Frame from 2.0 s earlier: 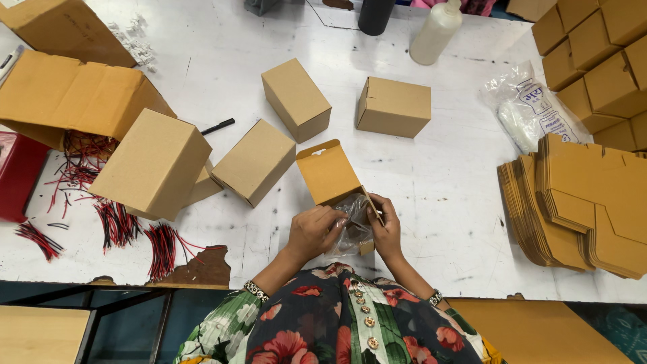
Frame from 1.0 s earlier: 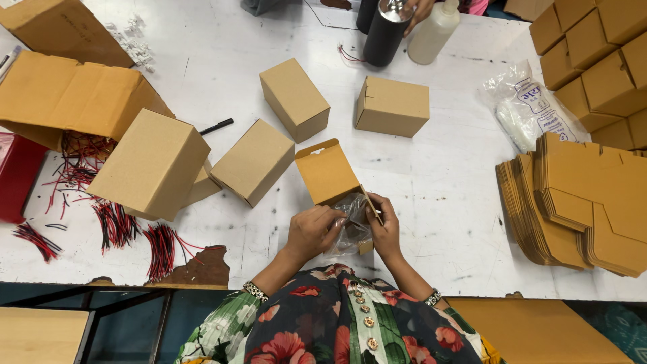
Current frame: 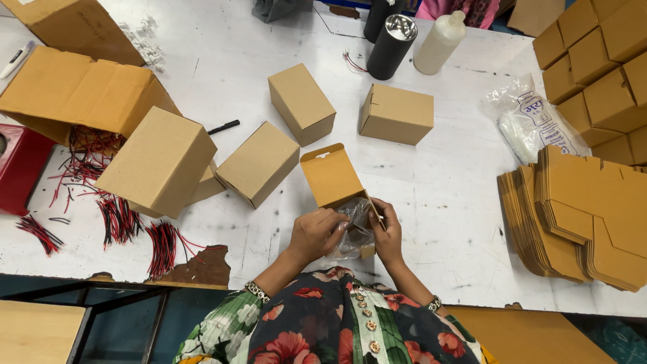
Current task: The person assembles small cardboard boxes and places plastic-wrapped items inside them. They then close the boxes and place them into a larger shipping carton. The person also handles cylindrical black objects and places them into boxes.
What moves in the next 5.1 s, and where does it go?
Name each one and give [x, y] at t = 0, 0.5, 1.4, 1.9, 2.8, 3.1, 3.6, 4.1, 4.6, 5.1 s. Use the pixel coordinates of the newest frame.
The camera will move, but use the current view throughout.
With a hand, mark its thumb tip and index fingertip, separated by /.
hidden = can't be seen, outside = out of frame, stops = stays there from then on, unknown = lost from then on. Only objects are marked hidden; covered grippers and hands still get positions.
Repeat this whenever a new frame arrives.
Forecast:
small open orange-brown cardboard box: [344, 201] [345, 202] [345, 203] [325, 202] [326, 201] stops
clear plastic bag: [354, 226] [353, 227] [353, 228] [329, 231] [320, 226] stops
left hand: [346, 224]/[345, 220] [346, 225]/[345, 221] [346, 226]/[345, 223] [318, 222]/[320, 216] [311, 214]/[311, 210] stops
right hand: [371, 212]/[369, 201] [371, 212]/[370, 201] [373, 212]/[371, 202] [363, 214]/[353, 217] [360, 217]/[352, 211] stops

